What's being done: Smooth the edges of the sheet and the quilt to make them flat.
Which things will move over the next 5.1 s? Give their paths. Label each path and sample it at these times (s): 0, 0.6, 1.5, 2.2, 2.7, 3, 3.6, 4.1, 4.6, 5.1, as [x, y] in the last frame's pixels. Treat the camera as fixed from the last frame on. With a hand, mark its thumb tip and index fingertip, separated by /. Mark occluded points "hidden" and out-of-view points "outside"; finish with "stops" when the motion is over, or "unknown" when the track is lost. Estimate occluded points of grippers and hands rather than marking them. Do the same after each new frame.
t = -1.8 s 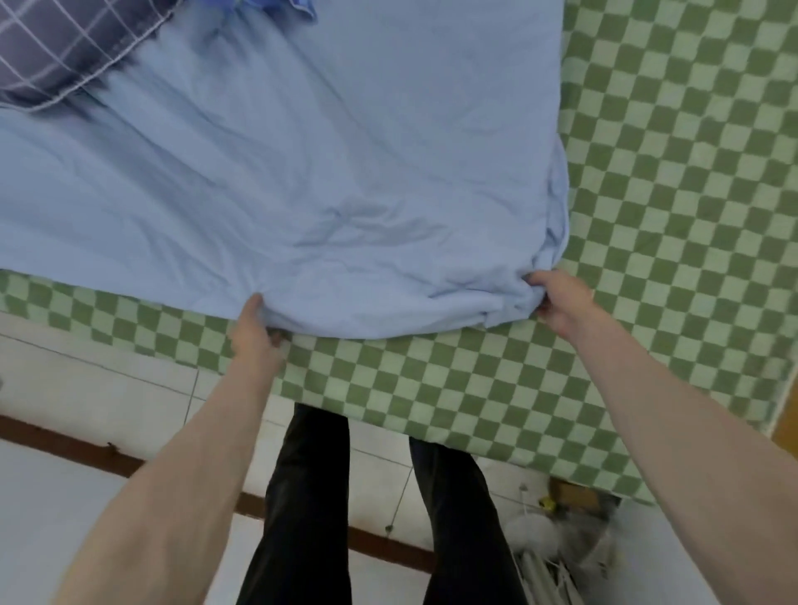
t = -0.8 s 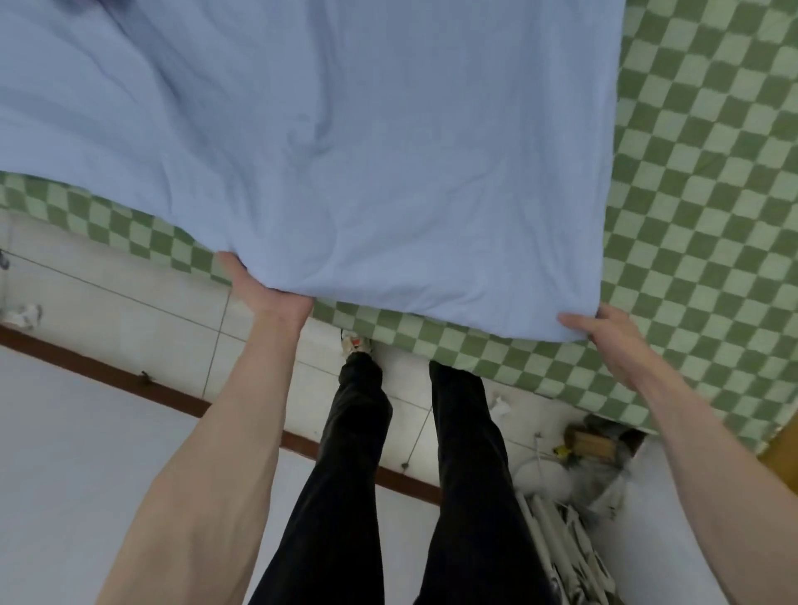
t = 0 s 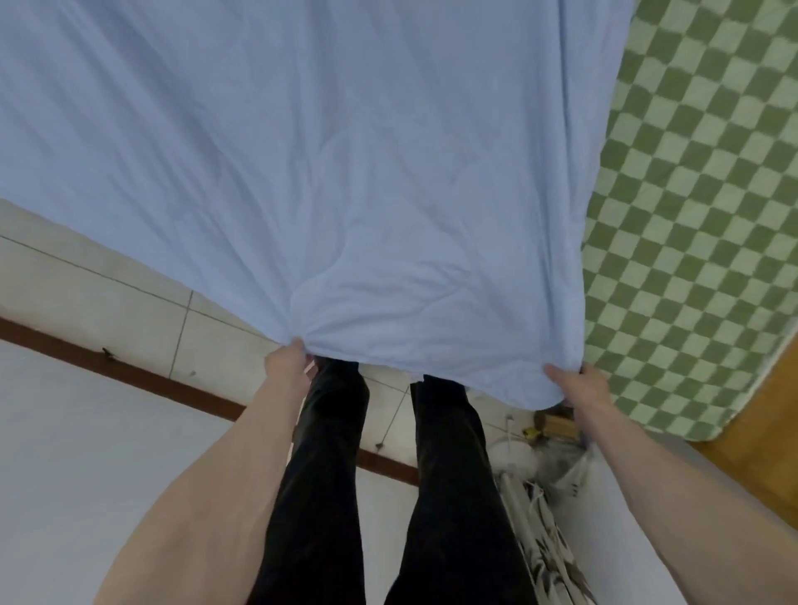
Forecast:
light blue quilt: [337, 162] [337, 124] [345, 126] outside outside outside outside outside outside outside
left hand: [308, 345]/[308, 342] [467, 258]/[467, 244] [492, 256]/[512, 199] [339, 494]/[341, 465] outside outside outside outside outside outside
right hand: [543, 367]/[560, 368] [580, 190]/[573, 199] [679, 103]/[669, 112] [588, 496]/[610, 518] [88, 419]/[118, 417] outside outside outside outside outside

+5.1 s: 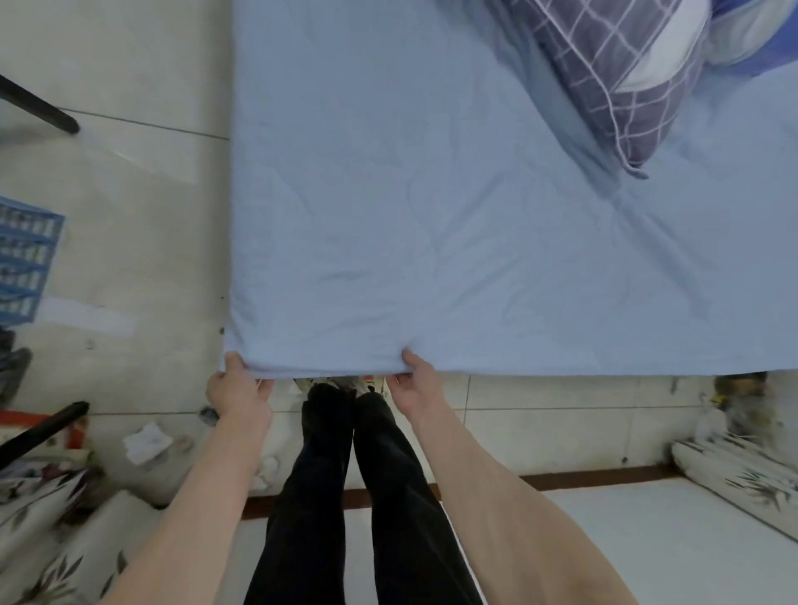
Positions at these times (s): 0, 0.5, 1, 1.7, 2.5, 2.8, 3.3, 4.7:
light blue quilt: [511, 193] [505, 200] outside outside outside outside outside outside
left hand: [240, 354]/[245, 357] [235, 388]/[240, 382] [245, 438]/[251, 437] outside unknown
right hand: [395, 352]/[398, 347] [396, 379]/[388, 375] [427, 419]/[428, 431] [81, 69]/[95, 111] outside outside outside outside

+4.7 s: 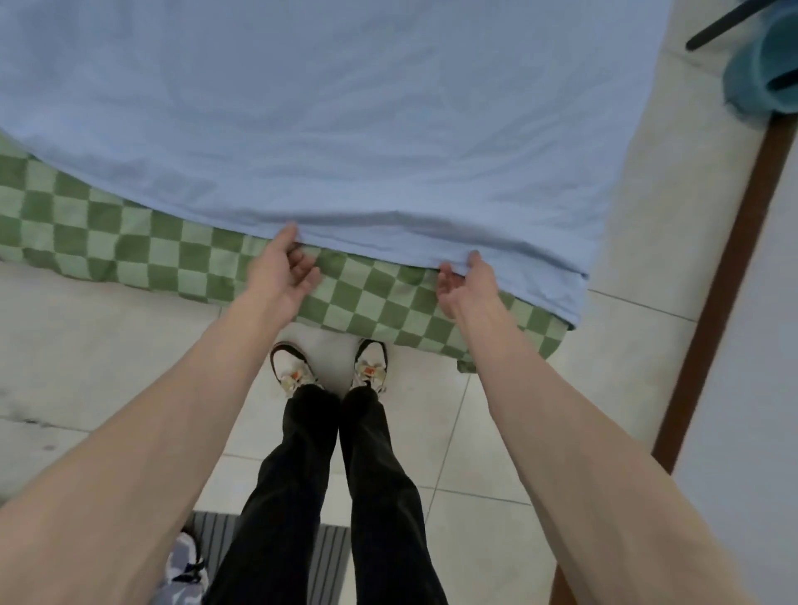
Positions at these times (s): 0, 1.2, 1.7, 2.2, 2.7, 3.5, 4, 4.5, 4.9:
light blue quilt: [337, 112] [339, 132] [317, 119] [251, 91] outside outside outside outside outside
left hand: [301, 228]/[304, 245] [219, 244]/[231, 252] [207, 274]/[209, 275] outside/[1, 121] outside outside outside outside outside
right hand: [465, 248]/[456, 261] [505, 333]/[491, 338] [475, 348]/[465, 354] [220, 262]/[222, 270] [84, 225]/[75, 235] outside outside outside outside

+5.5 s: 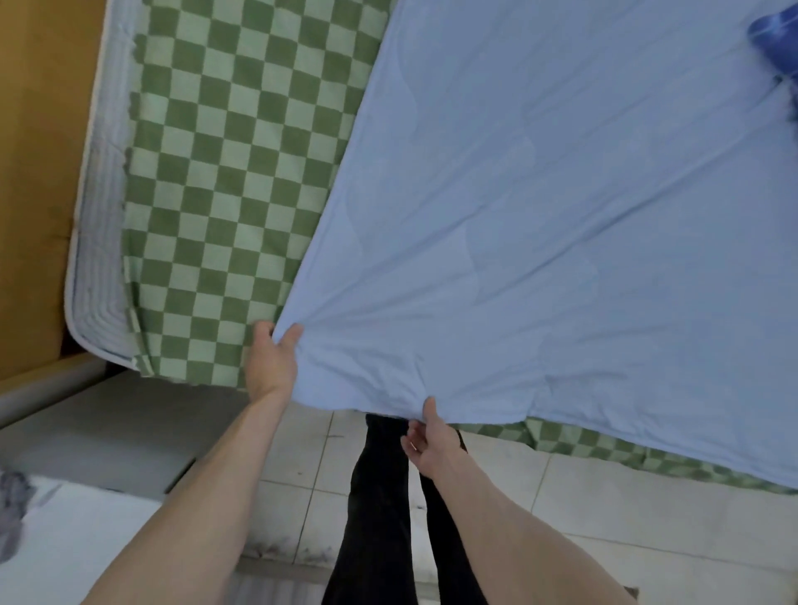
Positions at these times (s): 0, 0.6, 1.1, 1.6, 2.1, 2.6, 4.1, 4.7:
light blue quilt: [574, 218] [569, 244] [550, 139] stops
blue plaid pillow: [778, 44] [778, 44] [778, 44] [778, 44] outside outside outside [214, 318]
gray grid-patterned pillow: outside outside outside outside outside outside outside [180, 206]
left hand: [296, 325]/[284, 339] [281, 337]/[252, 325] [540, 384]/[537, 357] outside outside outside [154, 254]/[99, 305] [391, 173]/[366, 156]
right hand: [425, 397]/[413, 417] [472, 402]/[456, 406] [666, 371]/[658, 373] outside outside outside [211, 158]/[177, 129] [535, 117]/[546, 100]

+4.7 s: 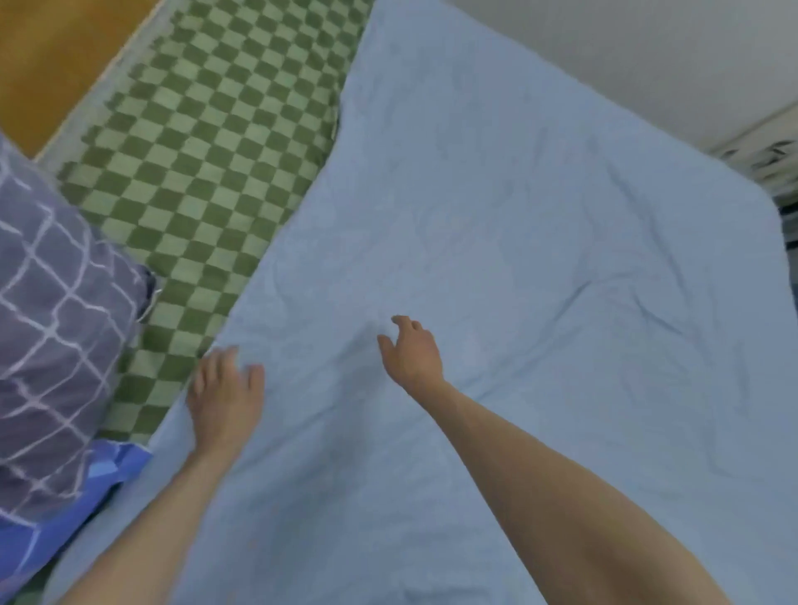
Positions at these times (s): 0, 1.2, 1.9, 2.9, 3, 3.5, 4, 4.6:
light blue quilt: [499, 299] [449, 348] [421, 446] [400, 489] [401, 490] [417, 437] [454, 335] [434, 240]
left hand: [255, 375]/[233, 358] [242, 264]/[229, 270] [147, 514]/[118, 531] outside outside outside [256, 391]/[245, 376] [245, 208]/[238, 215]
right hand: [384, 335]/[396, 320] [431, 388]/[453, 368] outside outside outside outside [431, 467]/[456, 453] [379, 224]/[393, 206]

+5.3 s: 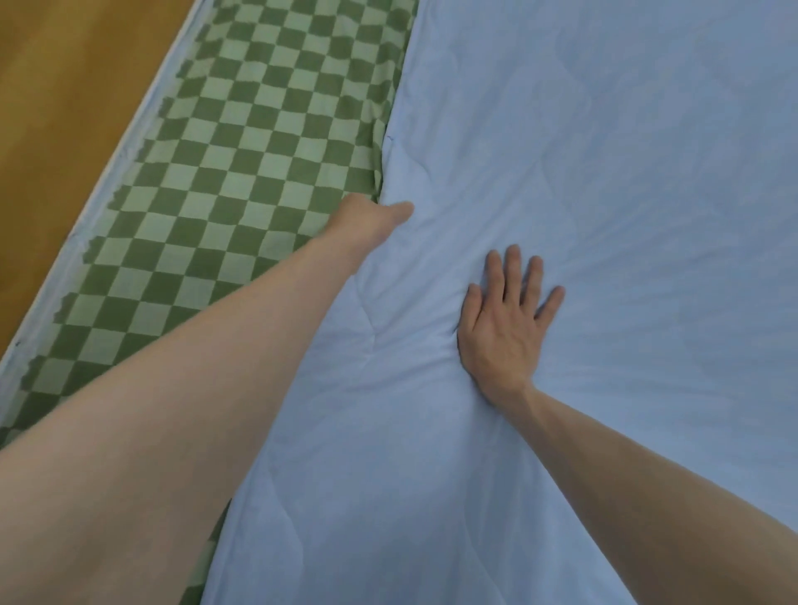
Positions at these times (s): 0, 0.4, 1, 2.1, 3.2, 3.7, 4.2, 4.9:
light blue quilt: [574, 262] [596, 236] [580, 201] outside stops
left hand: [409, 205]/[389, 223] [365, 199]/[351, 202] [382, 104]/[366, 98] [447, 392]/[409, 354] outside outside outside outside
right hand: [478, 289]/[497, 257] [520, 249]/[551, 218] [509, 262]/[546, 230] outside outside outside outside outside

